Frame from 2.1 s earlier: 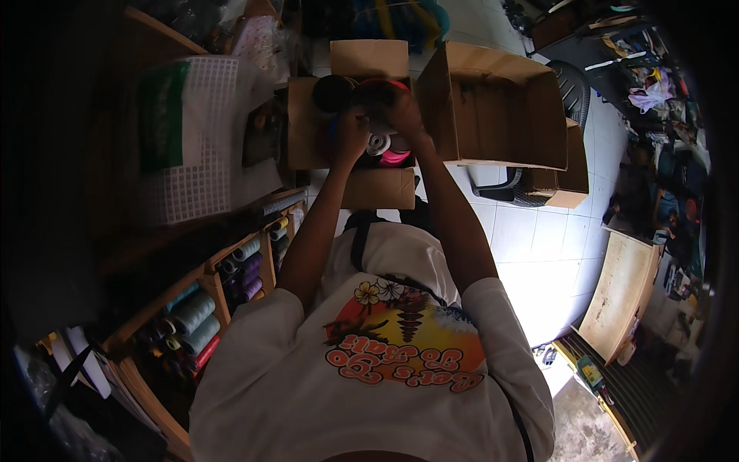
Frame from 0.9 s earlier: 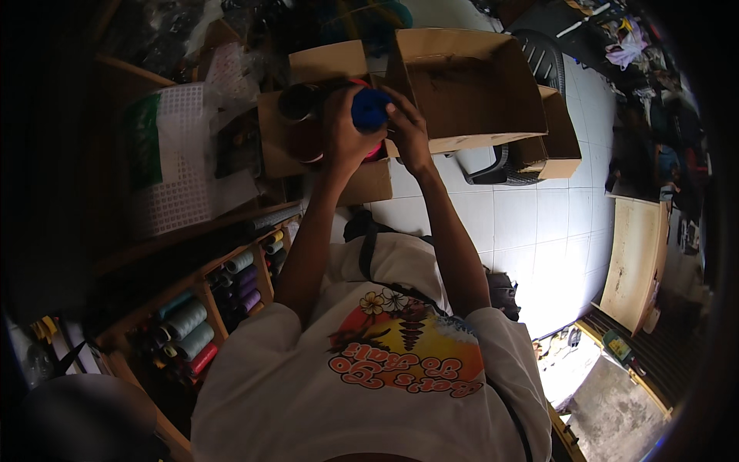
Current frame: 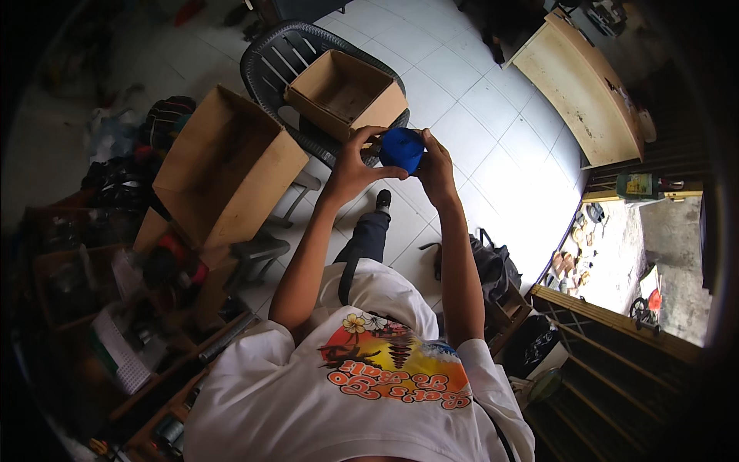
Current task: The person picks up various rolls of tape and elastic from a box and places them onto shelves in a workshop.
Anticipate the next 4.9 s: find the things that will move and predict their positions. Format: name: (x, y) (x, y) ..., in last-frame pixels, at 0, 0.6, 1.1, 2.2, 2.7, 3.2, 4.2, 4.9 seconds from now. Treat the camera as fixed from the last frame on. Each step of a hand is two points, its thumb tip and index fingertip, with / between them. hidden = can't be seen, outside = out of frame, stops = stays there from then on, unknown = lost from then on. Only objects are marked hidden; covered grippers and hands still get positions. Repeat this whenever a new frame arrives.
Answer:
blue webbing roll: (401, 149) (505, 35) outside outside outside hidden hidden hidden
left hand: (408, 178)/(388, 134) (510, 60)/(495, 35) (526, 10)/outside outside outside unknown
right hand: (428, 130)/(407, 133) (519, 44)/(505, 46) outside/(522, 3) outside outside unknown

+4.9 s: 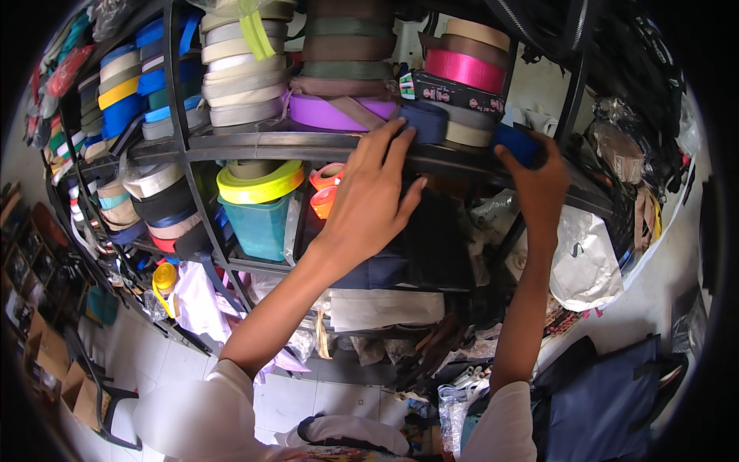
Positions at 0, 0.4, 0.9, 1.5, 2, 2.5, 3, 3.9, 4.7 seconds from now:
blue webbing roll: (517, 144) (420, 96) (407, 93) (397, 90) (385, 92) hidden hidden hidden hidden
left hand: (420, 183)/(414, 134) (412, 161)/(400, 113) (403, 149)/(390, 95) (394, 148)/(385, 100) (311, 210)/(310, 177) (112, 384)/(107, 368) (85, 450)/(83, 446) unknown
right hand: (504, 149)/(536, 136) (402, 104)/(443, 84) (410, 111)/(433, 78) (408, 115)/(430, 84) (369, 212)/(377, 191) (112, 380)/(110, 367) (91, 438)/(91, 434) unknown

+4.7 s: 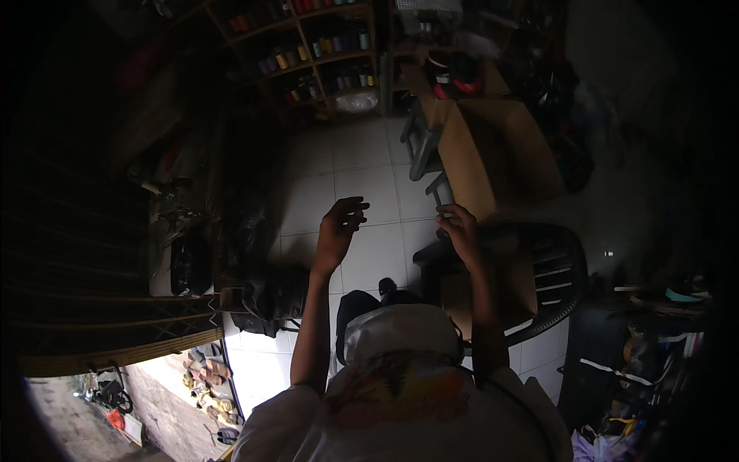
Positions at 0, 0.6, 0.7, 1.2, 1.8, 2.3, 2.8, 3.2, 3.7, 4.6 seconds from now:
maroon webbing roll: (438, 61) (438, 61) (438, 61) (438, 61) (444, 72) (439, 69) (434, 50) (428, 69) (359, 183) outside
left hand: (360, 212)/(361, 200) (349, 74)/(355, 74) (363, 66)/(367, 68) (418, 60)/(418, 56) (437, 73)/(436, 69) (428, 71)/(430, 73) (429, 50)/(434, 59) (425, 72)/(431, 82) (362, 178)/(382, 198) outside
right hand: (438, 220)/(438, 212) (396, 106)/(402, 106) (400, 104)/(405, 106) (426, 76)/(438, 85) (443, 81)/(453, 93) (435, 80)/(448, 88) (431, 64)/(443, 73) (429, 86)/(442, 99) (343, 221)/(363, 238) outside

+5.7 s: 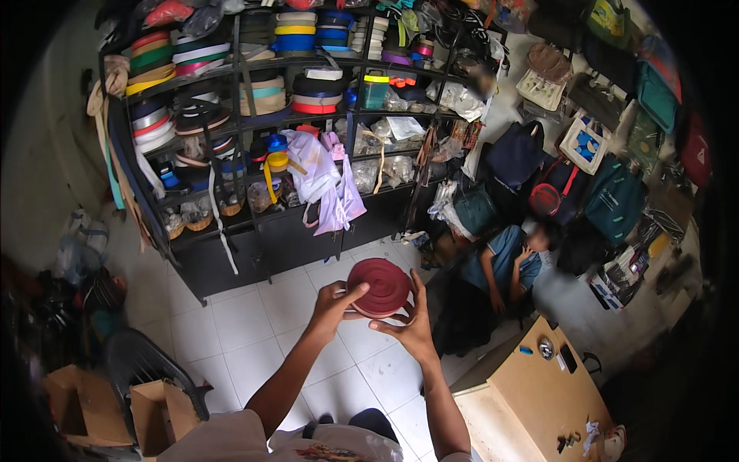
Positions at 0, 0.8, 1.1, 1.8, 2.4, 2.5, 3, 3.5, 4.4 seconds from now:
maroon webbing roll: (378, 286) (438, 104) (434, 72) (446, 48) (448, 62) (446, 61) (446, 53) (446, 50) (433, 39)
left hand: (365, 285)/(363, 290) (432, 116)/(424, 118) (437, 82)/(426, 78) (435, 41)/(426, 35) (435, 43)/(423, 31) (436, 44)/(426, 33) (434, 41)/(422, 32) (431, 33)/(419, 33) (431, 32)/(421, 32)
right hand: (371, 323)/(413, 272) (425, 125)/(450, 116) (431, 79)/(448, 79) (441, 48)/(455, 51) (441, 67)/(458, 59) (439, 66)/(456, 57) (441, 52)/(457, 54) (440, 49)/(455, 51) (426, 38)/(431, 38)

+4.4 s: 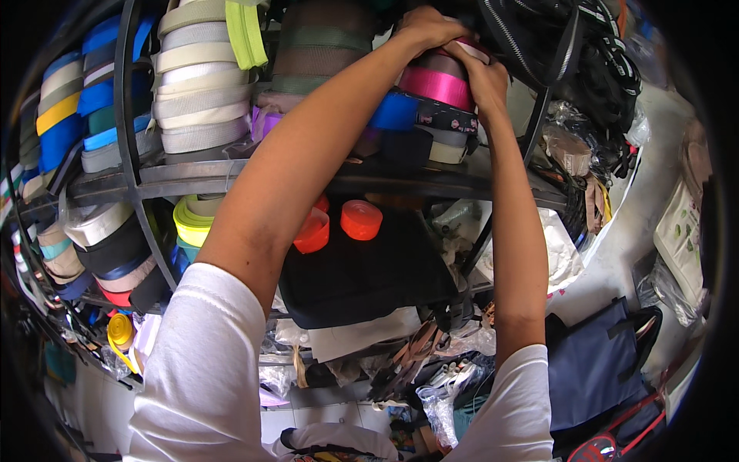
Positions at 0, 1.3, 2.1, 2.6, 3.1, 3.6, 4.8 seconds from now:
maroon webbing roll: (471, 50) (448, 39) outside hidden hidden hidden hidden
left hand: (467, 32)/(439, 35) (455, 9)/(403, 4) (135, 461)/(129, 448) unknown
right hand: (447, 48)/(471, 56) (461, 41)/(488, 55) (158, 449)/(155, 433) outside unknown

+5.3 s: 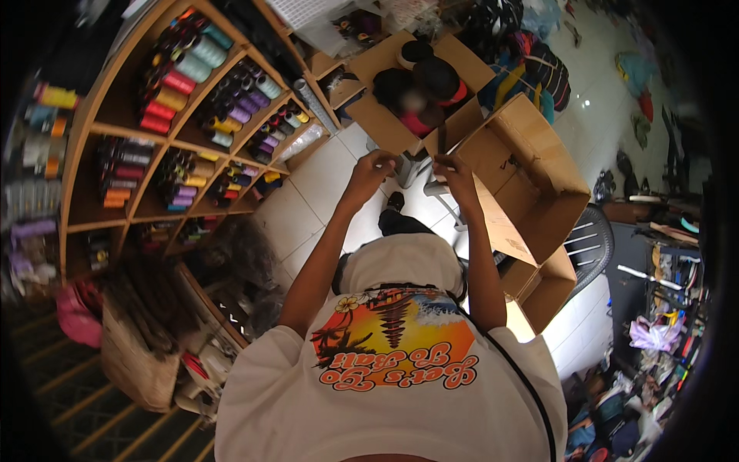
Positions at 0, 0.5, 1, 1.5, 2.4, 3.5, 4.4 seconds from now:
black webbing roll: (436, 79) (434, 74) (438, 81) (441, 78) (445, 99) (468, 375) (535, 441)
left hand: (392, 162)/(394, 159) (415, 91)/(418, 77) (423, 90)/(420, 80) (429, 83)/(430, 69) (431, 80)/(427, 78) (469, 376)/(477, 365) (537, 439)/(538, 431)
right hand: (437, 164)/(436, 159) (431, 87)/(455, 77) (428, 91)/(455, 85) (426, 85)/(455, 88) (452, 104)/(459, 110) (466, 389)/(468, 376) (530, 438)/(533, 444)

